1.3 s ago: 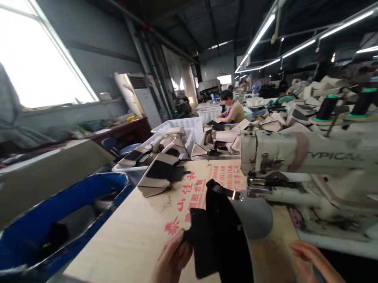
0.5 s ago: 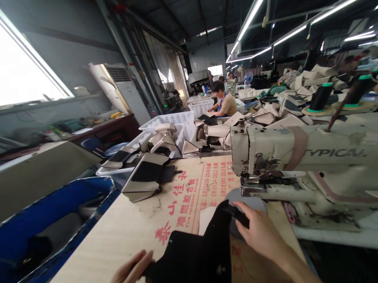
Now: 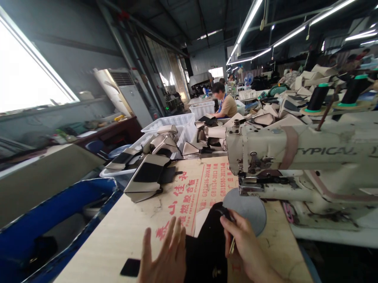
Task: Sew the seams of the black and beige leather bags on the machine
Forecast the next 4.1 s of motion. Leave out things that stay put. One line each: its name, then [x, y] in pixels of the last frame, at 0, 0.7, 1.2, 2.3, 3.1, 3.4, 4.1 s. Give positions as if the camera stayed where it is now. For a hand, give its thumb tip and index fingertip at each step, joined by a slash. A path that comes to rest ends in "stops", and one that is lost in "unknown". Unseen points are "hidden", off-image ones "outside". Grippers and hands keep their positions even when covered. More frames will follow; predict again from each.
black and beige leather bag: [207, 252] [236, 244] [241, 245] [241, 243] [239, 241] [238, 245] [240, 247]
right hand: [220, 216]/[217, 218] [243, 233]/[240, 231] [243, 208]/[238, 204] [250, 207]/[246, 208] [248, 210]/[244, 207] [248, 207]/[247, 207] [248, 206]/[244, 208]

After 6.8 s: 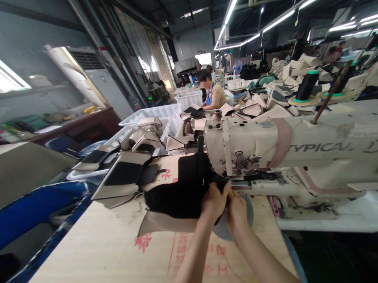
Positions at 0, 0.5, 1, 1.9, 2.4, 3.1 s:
black and beige leather bag: [182, 198] [184, 198] [183, 195] [183, 196] [181, 196] [182, 188]
left hand: [228, 185]/[218, 186] [219, 180]/[221, 190] [219, 179]/[221, 189] stops

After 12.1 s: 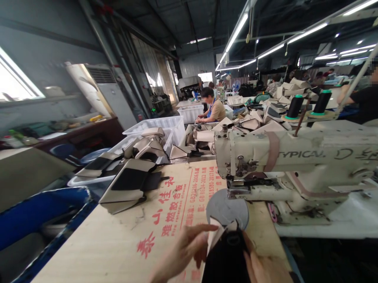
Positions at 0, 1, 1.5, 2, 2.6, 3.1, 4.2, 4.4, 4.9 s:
black and beige leather bag: [226, 255] [223, 255] [222, 255] [229, 255] [230, 246] [231, 244] [231, 243] [233, 243] [231, 239]
left hand: [210, 226]/[217, 223] [215, 193]/[214, 182] [212, 223]/[218, 216] [215, 218]/[226, 210] [226, 219]/[230, 217] [222, 214]/[232, 207] [225, 213]/[231, 207] [226, 213]/[233, 205] [225, 207]/[229, 209]

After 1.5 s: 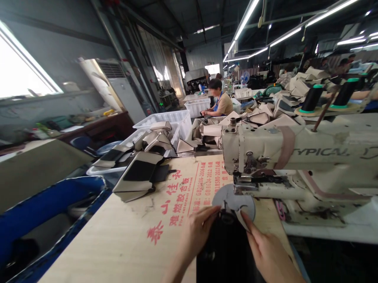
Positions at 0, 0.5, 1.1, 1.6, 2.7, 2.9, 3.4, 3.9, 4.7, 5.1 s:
black and beige leather bag: [227, 250] [234, 252] [236, 242] [237, 241] [237, 239] [239, 240] [237, 235] [236, 236] [221, 221] [213, 215]
left hand: [218, 218]/[224, 212] [221, 214]/[232, 207] [232, 215]/[236, 213] [228, 211]/[238, 204] [231, 210]/[237, 204] [232, 210]/[240, 202] [231, 204]/[235, 206] [223, 210]/[228, 199] [228, 176]/[226, 180] unknown
right hand: [251, 234]/[243, 215] [252, 220]/[244, 206] [244, 215]/[239, 213] [243, 210]/[245, 216] [243, 212]/[245, 215] [244, 211]/[247, 216] [243, 207]/[237, 199] [240, 203]/[236, 204] [236, 192]/[229, 194] [235, 185]/[229, 186]

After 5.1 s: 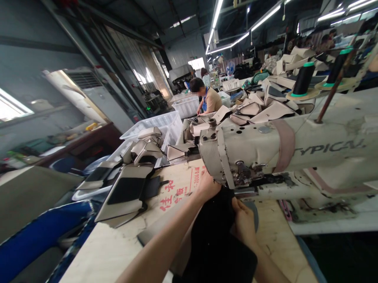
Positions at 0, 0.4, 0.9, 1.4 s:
black and beige leather bag: [210, 242] [200, 247] [201, 240] [200, 241]

